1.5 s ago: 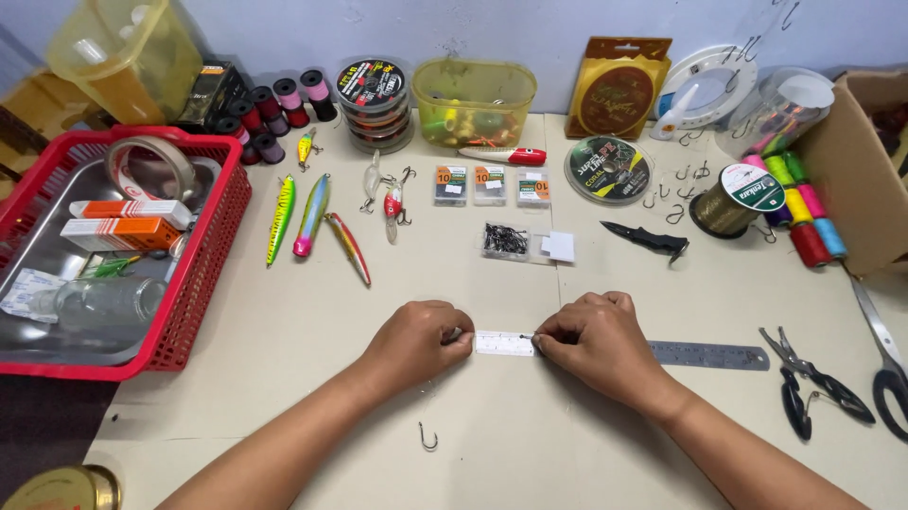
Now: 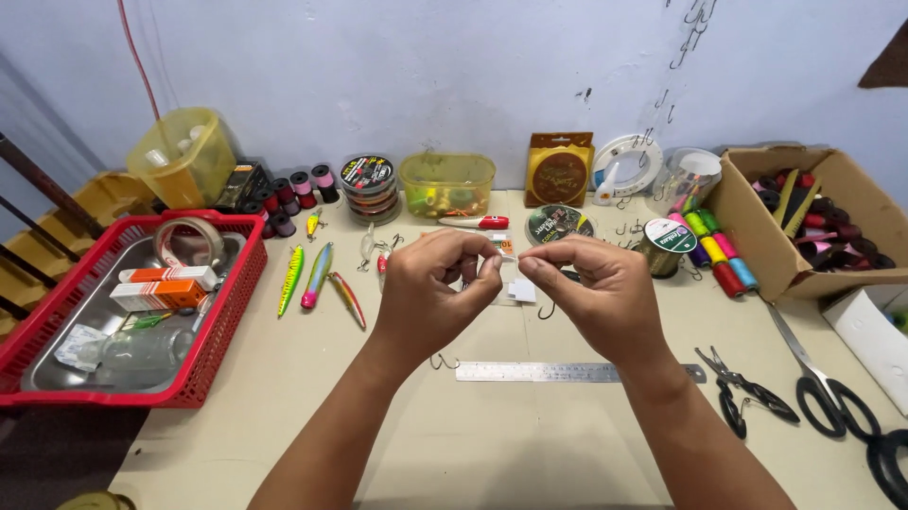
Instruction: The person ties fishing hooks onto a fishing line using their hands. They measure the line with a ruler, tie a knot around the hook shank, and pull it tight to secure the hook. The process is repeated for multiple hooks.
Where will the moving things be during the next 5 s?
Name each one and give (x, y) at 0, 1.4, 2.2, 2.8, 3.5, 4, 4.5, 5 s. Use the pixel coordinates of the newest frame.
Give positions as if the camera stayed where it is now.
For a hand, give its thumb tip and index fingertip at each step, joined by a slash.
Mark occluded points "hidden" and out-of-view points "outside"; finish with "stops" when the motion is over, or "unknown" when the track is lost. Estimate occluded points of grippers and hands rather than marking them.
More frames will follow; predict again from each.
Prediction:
clear fishing line with hooks: (508, 261) (511, 296) (521, 286) (526, 292) (505, 269) (520, 283) (516, 271) (519, 268)
left hand: (492, 260)/(494, 258) (515, 291)/(525, 292) (517, 283)/(523, 282) (522, 284)/(527, 284) (500, 260)/(507, 257) (523, 283)/(533, 282) (509, 268)/(516, 264) (514, 270)/(521, 261)
right hand: (526, 264)/(523, 260) (523, 304)/(529, 281) (542, 283)/(541, 268) (537, 283)/(537, 290) (532, 262)/(518, 276) (547, 254)/(544, 228) (539, 274)/(536, 253) (540, 274)/(534, 252)

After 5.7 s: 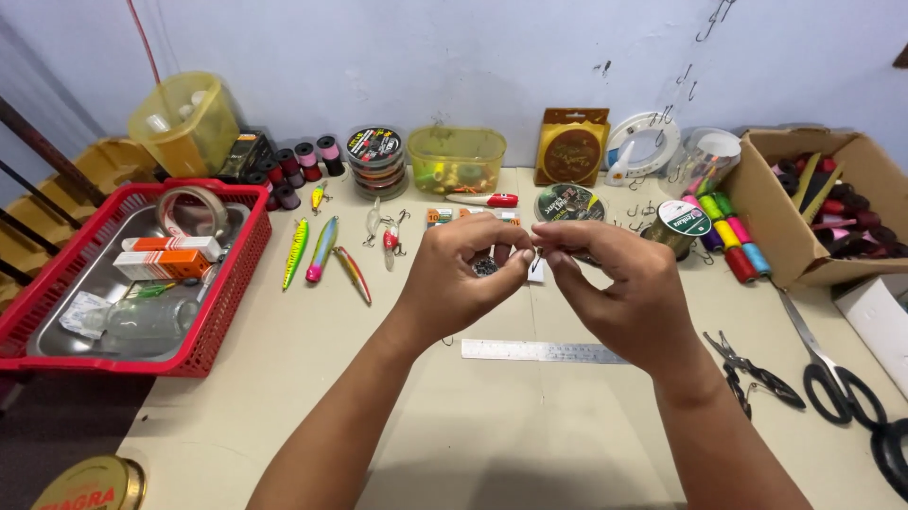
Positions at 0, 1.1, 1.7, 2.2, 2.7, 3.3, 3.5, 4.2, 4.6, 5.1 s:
clear fishing line with hooks: (533, 261) (532, 237) (527, 254) (522, 257) (535, 243) (530, 248) (532, 252) (533, 255) (528, 259) (517, 250)
left hand: (529, 253)/(533, 250) (519, 241)/(523, 240) (522, 247)/(524, 247) (519, 252)/(522, 251) (521, 242)/(528, 239) (517, 240)/(531, 239) (518, 243)/(531, 241) (523, 248)/(533, 243) (521, 247)/(529, 244) (509, 249)/(509, 247)
right hand: (552, 252)/(540, 234) (555, 247)/(559, 220) (543, 252)/(534, 238) (535, 258)/(521, 261) (559, 244)/(565, 219) (553, 258)/(552, 236) (553, 262)/(547, 243) (556, 250)/(542, 239) (531, 279)/(527, 259) (547, 259)/(546, 260)

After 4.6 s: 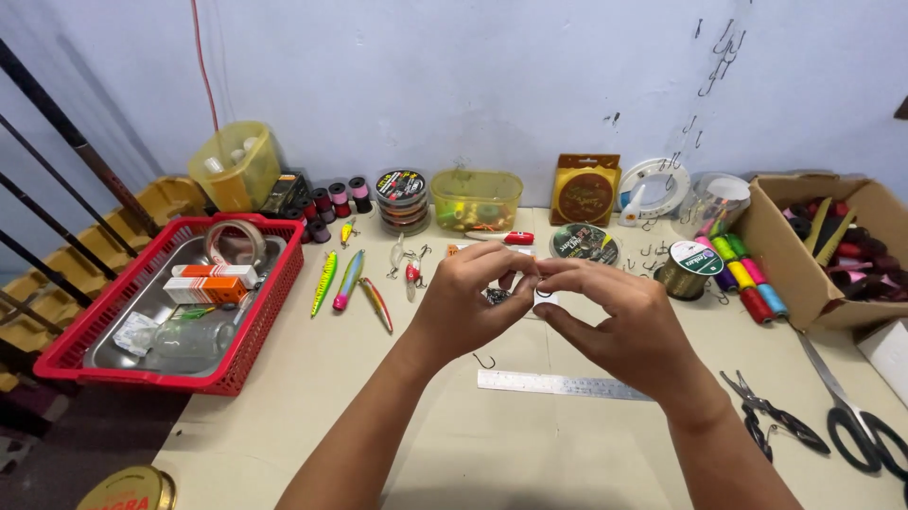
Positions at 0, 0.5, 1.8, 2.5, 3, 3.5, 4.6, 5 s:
clear fishing line with hooks: (539, 288) (529, 280) (527, 284) (530, 276) (535, 279) (532, 264) (552, 276) (556, 276)
left hand: (533, 277)/(540, 275) (522, 279)/(522, 277) (517, 286)/(516, 283) (517, 280)/(522, 267) (527, 278)/(533, 272) (518, 265)/(516, 267) (543, 277)/(548, 270) (544, 279)/(544, 277)
right hand: (541, 306)/(538, 287) (556, 288)/(555, 288) (579, 282)/(578, 279) (575, 280)/(575, 275) (574, 279)/(571, 275) (573, 271)/(580, 277) (587, 256)/(566, 261) (590, 260)/(574, 266)

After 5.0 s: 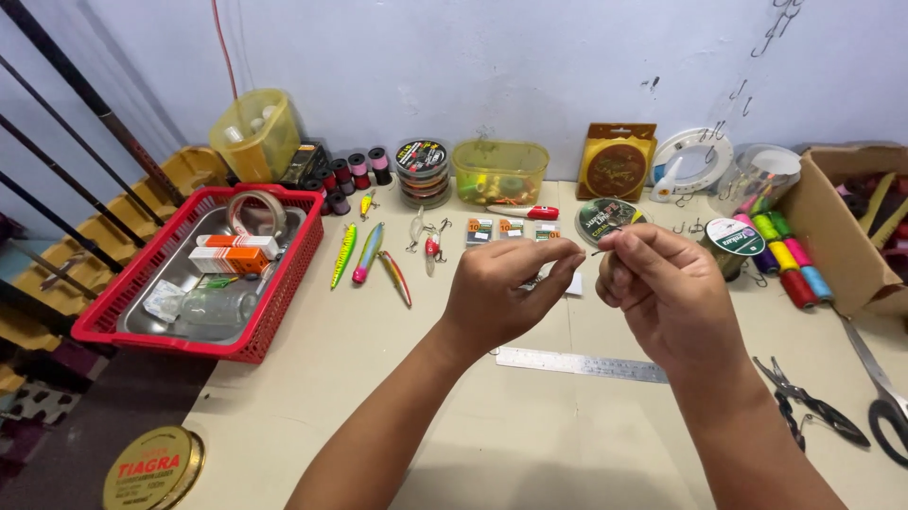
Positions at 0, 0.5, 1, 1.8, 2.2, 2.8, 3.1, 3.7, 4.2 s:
clear fishing line with hooks: (586, 256) (580, 259) (573, 252) (569, 254) (583, 264) (575, 258) (583, 272) (583, 292) (570, 293)
left hand: (573, 259)/(574, 257) (569, 258)/(574, 249) (562, 253)/(569, 245) (555, 257)/(562, 255) (571, 266)/(576, 259) (562, 258)/(567, 256) (584, 269)/(587, 266) (592, 283)/(600, 272) (563, 243)/(542, 279)
right hand: (625, 239)/(606, 246) (619, 247)/(618, 249) (638, 238)/(631, 241) (634, 240)/(628, 247) (638, 243)/(632, 251) (648, 232)/(634, 238) (651, 230)/(639, 234) (640, 233)/(626, 233) (651, 227)/(637, 233)

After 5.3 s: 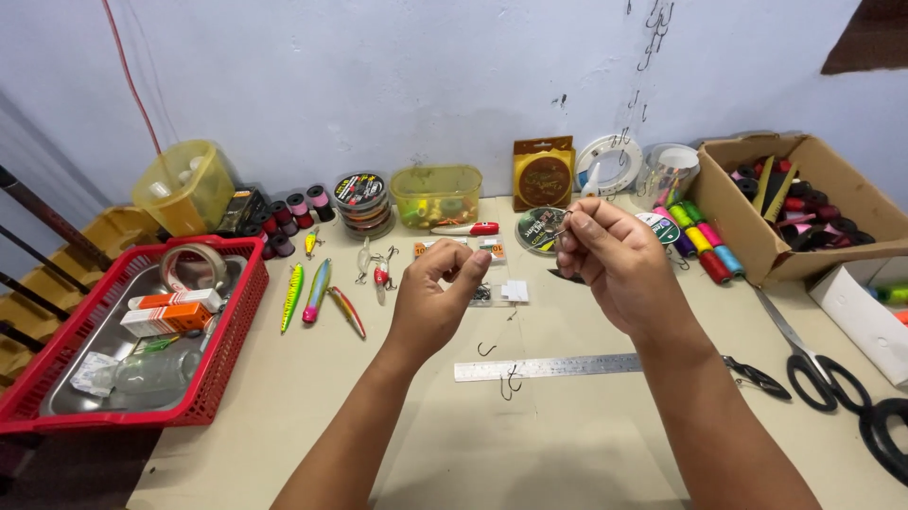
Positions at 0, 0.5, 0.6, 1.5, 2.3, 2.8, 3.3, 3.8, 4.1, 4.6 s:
clear fishing line with hooks: (511, 309) (529, 308) (529, 304) (523, 294) (513, 290) (503, 313) (507, 311) (510, 295) (502, 323) (500, 329)
left hand: (486, 255)/(470, 286) (522, 292)/(527, 294) (520, 292)/(524, 280) (515, 293)/(535, 287) (501, 274)/(492, 323) (491, 271)/(481, 322) (500, 275)/(478, 326) (508, 272)/(479, 322) (498, 261)/(508, 293) (519, 281)/(522, 278)
right hand: (581, 215)/(568, 220) (582, 215)/(574, 222) (586, 215)/(576, 220) (575, 222)/(572, 222) (563, 238)/(560, 237) (565, 231)/(565, 234) (563, 233)/(560, 244) (566, 228)/(564, 238) (567, 235)/(569, 236) (554, 242)/(554, 244)

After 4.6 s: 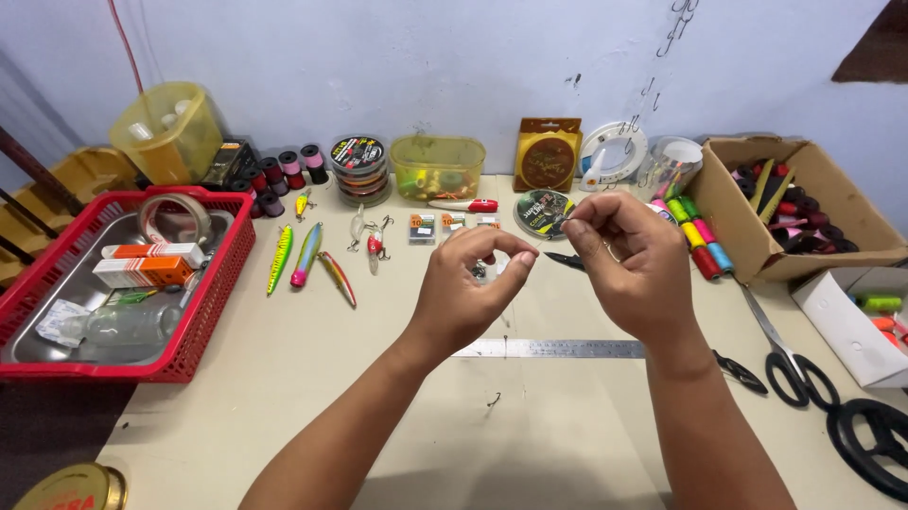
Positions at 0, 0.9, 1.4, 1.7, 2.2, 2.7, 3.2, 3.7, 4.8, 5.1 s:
left hand: (531, 257)/(533, 254) (523, 256)/(536, 247) (523, 258)/(527, 260) (521, 267)/(527, 269) (515, 274)/(522, 272) (512, 255)/(524, 256) (522, 267)/(525, 265) (519, 270)/(521, 267) (518, 258)/(524, 252) (493, 283)/(500, 256)
right hand: (573, 219)/(572, 221) (578, 213)/(579, 217) (569, 220)/(569, 226) (565, 220)/(562, 228) (565, 221)/(561, 231) (575, 214)/(574, 223) (563, 218)/(563, 225) (562, 215)/(560, 227) (563, 214)/(563, 221) (551, 216)/(555, 220)

